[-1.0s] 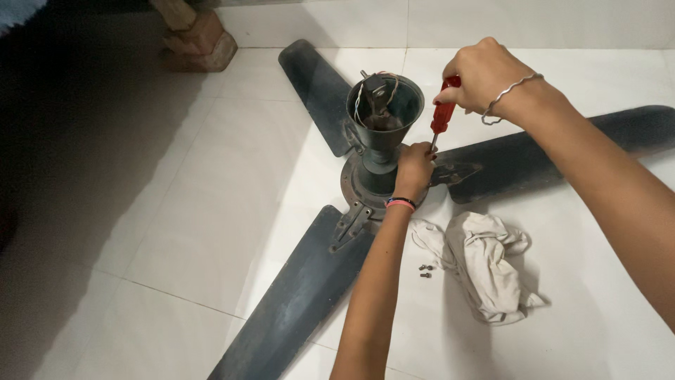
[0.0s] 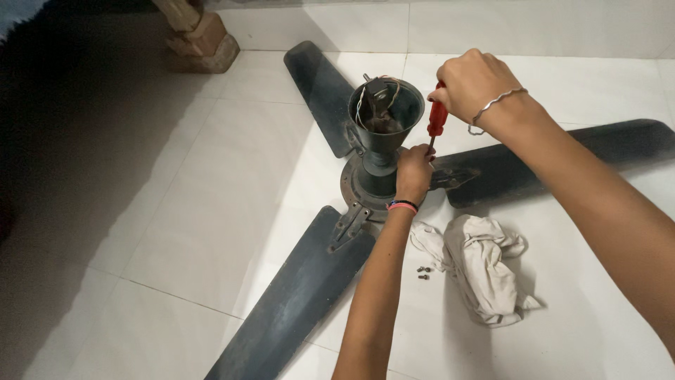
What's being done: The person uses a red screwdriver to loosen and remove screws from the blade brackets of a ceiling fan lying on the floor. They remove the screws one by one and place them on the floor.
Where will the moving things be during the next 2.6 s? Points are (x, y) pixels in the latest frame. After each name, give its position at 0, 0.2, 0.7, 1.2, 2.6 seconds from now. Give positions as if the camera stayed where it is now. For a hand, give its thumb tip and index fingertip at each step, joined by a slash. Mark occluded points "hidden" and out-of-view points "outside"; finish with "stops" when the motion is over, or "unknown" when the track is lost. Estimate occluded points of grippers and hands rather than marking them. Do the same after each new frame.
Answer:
right hand: (435, 96)/(450, 91) (440, 96)/(433, 93) (431, 98)/(456, 92) (449, 99)/(434, 96) (426, 104)/(438, 93)

